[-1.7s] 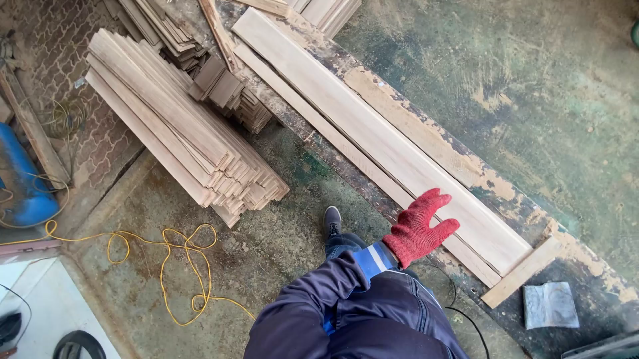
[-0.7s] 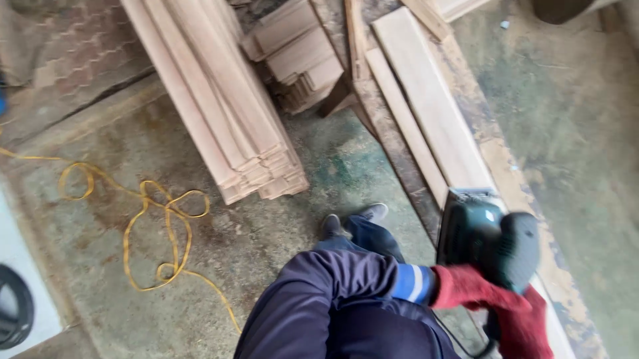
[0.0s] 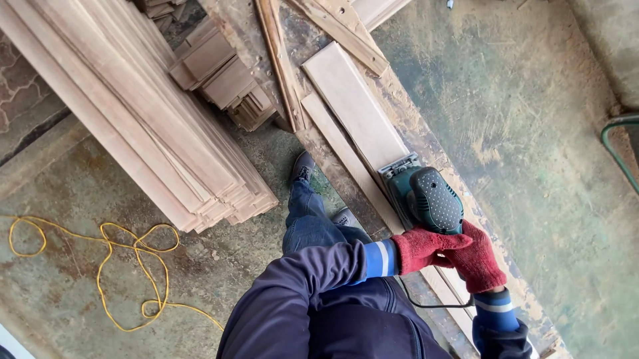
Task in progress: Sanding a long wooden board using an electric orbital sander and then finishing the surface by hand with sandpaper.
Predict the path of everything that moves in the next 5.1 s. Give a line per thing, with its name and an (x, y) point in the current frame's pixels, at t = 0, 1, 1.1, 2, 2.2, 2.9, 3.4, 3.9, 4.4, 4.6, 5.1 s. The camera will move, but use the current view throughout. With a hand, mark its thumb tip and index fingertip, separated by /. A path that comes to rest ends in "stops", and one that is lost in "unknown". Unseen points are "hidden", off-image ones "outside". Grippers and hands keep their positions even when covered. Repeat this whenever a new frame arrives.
teal electric orbital sander: (424, 196) (369, 70) (364, 62) (417, 128) (443, 174) (496, 242) (432, 174) (370, 86) (359, 51) (376, 81) (439, 197)
left hand: (469, 242)/(465, 234) (413, 92)/(403, 107) (409, 85)/(398, 100) (457, 162)/(436, 170) (484, 211)/(458, 216) (530, 289)/(513, 291) (465, 213)/(448, 212) (407, 115)/(395, 121) (402, 80)/(391, 91) (413, 116)/(405, 118) (471, 238)/(458, 231)
right hand: (438, 234)/(445, 236) (392, 86)/(391, 91) (388, 77)/(386, 82) (435, 154)/(433, 156) (453, 204)/(455, 207) (497, 288)/(499, 284) (442, 211)/(449, 208) (387, 112)/(390, 111) (379, 78)/(379, 85) (398, 107)/(395, 110) (454, 235)/(452, 235)

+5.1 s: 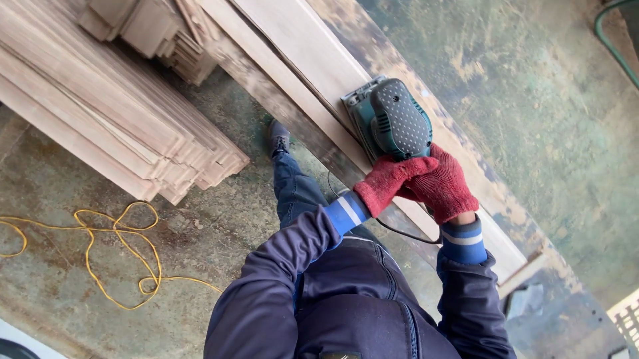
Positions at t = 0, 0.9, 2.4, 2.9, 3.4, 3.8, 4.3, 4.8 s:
teal electric orbital sander: (391, 120) (472, 209) (375, 101) (457, 221) (510, 277) (467, 228) (410, 154) (449, 200)
left hand: (433, 159)/(423, 155) (503, 256)/(481, 247) (423, 134)/(401, 134) (508, 267)/(479, 249) outside/(525, 324) (511, 270)/(484, 255) (443, 182)/(431, 178) (482, 222)/(462, 214)
right hand: (409, 159)/(410, 159) (479, 242)/(481, 252) (390, 144)/(393, 133) (473, 257)/(471, 249) (503, 309)/(507, 308) (479, 269)/(481, 266) (442, 206)/(444, 197) (474, 239)/(475, 231)

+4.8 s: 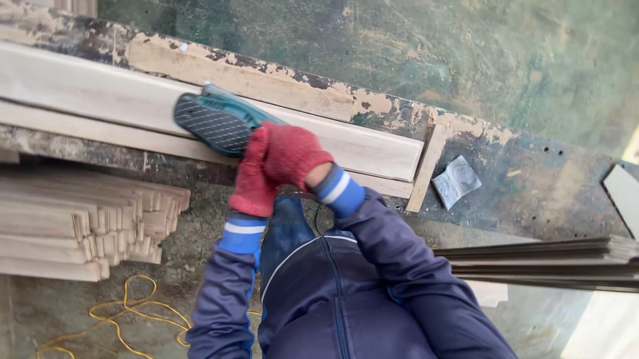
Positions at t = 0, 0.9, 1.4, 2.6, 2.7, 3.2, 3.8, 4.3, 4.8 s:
teal electric orbital sander: (220, 121) (376, 161) (291, 169) (304, 179) (281, 173) (158, 138) (66, 123) outside outside
left hand: (258, 121)/(274, 125) (437, 195)/(423, 188) (341, 176)/(336, 167) (200, 238)/(219, 241) (176, 244)/(196, 246) (130, 235)/(149, 234) (98, 143)/(117, 136) outside/(31, 78) outside
right hand: (283, 141)/(293, 133) (408, 192)/(417, 185) (332, 191)/(328, 162) (323, 219)/(338, 215) (301, 215)/(317, 212) (188, 176)/(202, 171) (101, 152)/(115, 136) outside outside

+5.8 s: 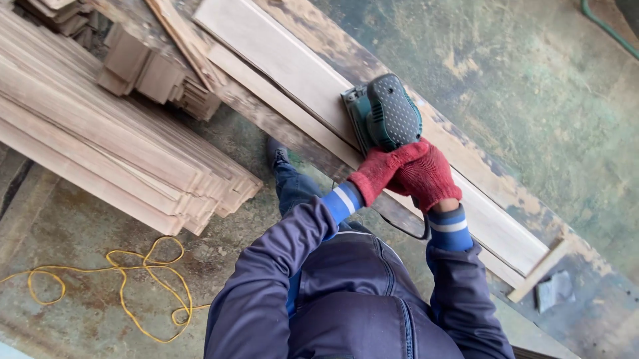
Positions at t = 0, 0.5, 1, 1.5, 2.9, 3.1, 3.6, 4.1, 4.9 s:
teal electric orbital sander: (384, 114) (493, 210) (451, 169) (373, 114) (579, 277) (597, 290) (553, 259) (482, 205) (324, 62)
left hand: (424, 143)/(410, 144) (526, 260)/(500, 255) (491, 210)/(466, 211) (409, 129)/(393, 140) (624, 332)/(584, 319) (631, 342)/(592, 328) (600, 309)/(560, 299) (525, 252)/(491, 243) (360, 93)/(352, 103)
right hand: (396, 153)/(403, 146) (486, 251)/(488, 256) (451, 209)/(455, 205) (410, 152)/(408, 164) (543, 301)/(542, 307) (564, 317)/(560, 325) (548, 297)/(547, 302) (475, 245)/(481, 246) (334, 110)/(339, 128)

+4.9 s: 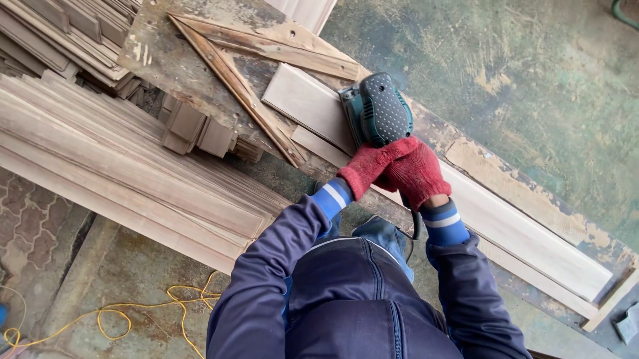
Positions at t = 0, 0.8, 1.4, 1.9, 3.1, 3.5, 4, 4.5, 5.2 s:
teal electric orbital sander: (377, 112) (280, 92) (370, 137) (470, 213) (422, 166) (411, 157) (510, 225) (569, 256) (550, 248)
left hand: (418, 142)/(404, 146) (310, 98)/(306, 106) (447, 174)/(418, 171) (577, 286)/(538, 273) (504, 231)/(476, 223) (492, 208)/(471, 209) (628, 311)/(586, 285) outside outside/(629, 318)
right hand: (390, 156)/(395, 172) (313, 126)/(323, 140) (412, 195)/(418, 205) (537, 296)/(534, 302) (492, 241)/(489, 247) (524, 238)/(516, 246) (615, 309)/(603, 309) outside/(637, 332) outside

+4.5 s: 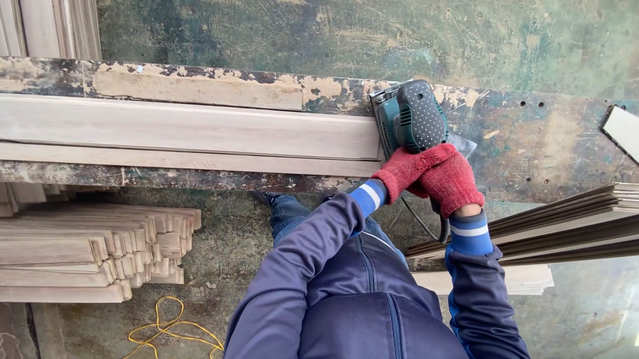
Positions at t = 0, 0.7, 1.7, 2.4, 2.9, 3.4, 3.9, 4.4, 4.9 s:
teal electric orbital sander: (409, 120) (379, 124) (496, 168) (535, 151) stops
folded gray sandpaper: (462, 146) (462, 146) (462, 146) (462, 146) (468, 147) (260, 126) (323, 121) (325, 109) (342, 105)
left hand: (452, 154)/(437, 160) (422, 161)/(408, 156) (429, 239)/(431, 222) (279, 207)/(282, 200) (244, 192)/(245, 187) (121, 105)/(82, 80) (123, 96)/(83, 65) (115, 98)/(80, 65) (112, 96)/(80, 67)
right hand: (417, 163)/(425, 167) (410, 160)/(406, 160) (494, 220)/(498, 215) (505, 173)/(554, 158) (459, 160)/(471, 144) (236, 158)/(251, 120) (291, 129)/(327, 118) (296, 126)/(323, 108) (314, 120)/(338, 103)

